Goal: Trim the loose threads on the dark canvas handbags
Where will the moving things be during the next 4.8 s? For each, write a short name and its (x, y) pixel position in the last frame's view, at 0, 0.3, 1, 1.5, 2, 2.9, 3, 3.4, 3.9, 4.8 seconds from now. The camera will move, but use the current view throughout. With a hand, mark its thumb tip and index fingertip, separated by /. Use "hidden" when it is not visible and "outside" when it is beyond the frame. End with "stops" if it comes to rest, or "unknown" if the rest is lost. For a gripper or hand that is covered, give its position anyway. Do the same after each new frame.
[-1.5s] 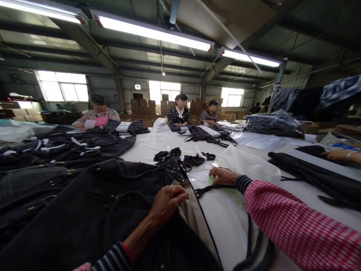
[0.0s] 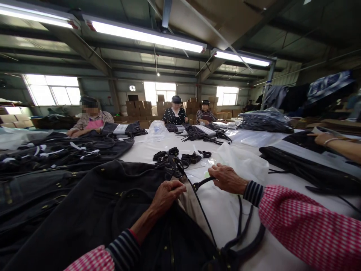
dark canvas handbag with brass buckles: (121, 213) (120, 213) (123, 206) (126, 197) (119, 205) (119, 218) (119, 218) (117, 223) (120, 222) (119, 218)
coiled black strap: (193, 158) (193, 158) (193, 158) (184, 160) (196, 151) (197, 179) (197, 178) (205, 174) stops
right hand: (216, 179)/(213, 180) (235, 212)/(228, 208) (214, 171)/(213, 174) (189, 163)/(183, 159) (193, 159)/(201, 159) (205, 186)/(206, 188) (201, 179)/(203, 183) (202, 199)/(200, 202) (198, 190)/(196, 190) (192, 186)/(188, 183)

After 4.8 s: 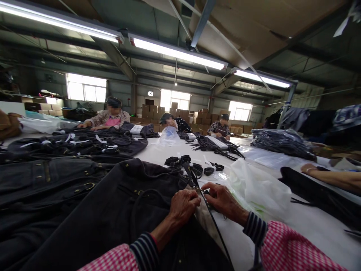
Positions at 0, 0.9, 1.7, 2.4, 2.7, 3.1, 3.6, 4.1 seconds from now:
dark canvas handbag with brass buckles: (134, 215) (137, 220) (137, 213) (138, 208) (137, 210) (137, 214) (137, 209) (147, 210)
coiled black strap: (222, 187) (222, 187) (222, 187) (222, 187) (222, 187) (222, 187) (222, 192) (222, 197)
left hand: (198, 200)/(199, 207) (201, 202)/(203, 203) (199, 193)/(198, 198) (199, 194)/(198, 199) (200, 194)/(198, 199) (198, 196)/(197, 200) (197, 196)/(200, 196) (178, 216)/(193, 223)
right hand: (207, 197)/(202, 193) (201, 196)/(199, 195) (204, 193)/(201, 193) (201, 193)/(200, 195) (202, 194)/(202, 196) (200, 195)/(200, 200) (208, 192)/(206, 192) (230, 199)/(218, 196)

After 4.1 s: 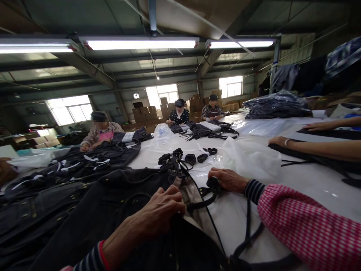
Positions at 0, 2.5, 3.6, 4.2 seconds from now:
dark canvas handbag with brass buckles: (130, 222) (143, 216) (131, 231) outside
left hand: (165, 217)/(182, 220) (177, 156)/(175, 161) (213, 266)/(214, 243) outside
right hand: (221, 183)/(210, 183) (198, 170)/(196, 171) (234, 210)/(225, 213) (264, 267)/(254, 259)

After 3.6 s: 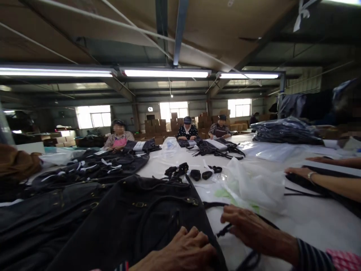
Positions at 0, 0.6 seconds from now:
dark canvas handbag with brass buckles: (141, 227) outside
left hand: outside/(213, 255) outside
right hand: (234, 225)/(225, 226) outside

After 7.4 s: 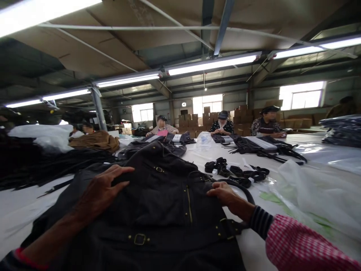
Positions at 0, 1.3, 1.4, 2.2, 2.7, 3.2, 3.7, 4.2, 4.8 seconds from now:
dark canvas handbag with brass buckles: (161, 215) (190, 219) (182, 213) (182, 201) (176, 193) (177, 194) (179, 195) (180, 190) (179, 192)
left hand: (129, 180)/(133, 170) (232, 192)/(219, 186) (187, 174)/(177, 171) (220, 178)/(216, 174) (211, 174)/(206, 179) (223, 169)/(220, 169) (202, 167)/(205, 165) (214, 156)/(213, 160) (203, 148)/(205, 160)
right hand: (205, 194)/(209, 194) (258, 177)/(250, 165) (264, 178)/(258, 169) (236, 204)/(229, 193) (223, 188)/(221, 182) (222, 181)/(221, 172) (224, 180)/(222, 185) (218, 175)/(215, 171) (209, 155)/(207, 156)

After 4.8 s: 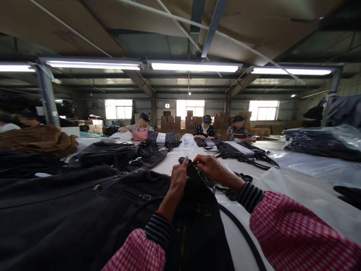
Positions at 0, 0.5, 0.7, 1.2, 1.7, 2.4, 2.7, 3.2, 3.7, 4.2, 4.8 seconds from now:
dark canvas handbag with brass buckles: (152, 224) (153, 236) (155, 249) (164, 269) (150, 268) outside outside outside outside outside (156, 226)
left hand: (190, 157)/(191, 173) (180, 161)/(180, 175) (181, 161)/(181, 173) (236, 198)/(246, 200) (214, 256)/(225, 269) (166, 235)/(165, 253) (157, 248)/(162, 267) outside (198, 267)/outside (187, 258)/(190, 264) (193, 258)/(199, 265)
right hand: (196, 166)/(193, 167) (239, 229)/(247, 244) outside outside outside outside (213, 241)/(204, 231) (201, 221)/(200, 217) (199, 222)/(198, 215) outside (221, 226)/(218, 210)

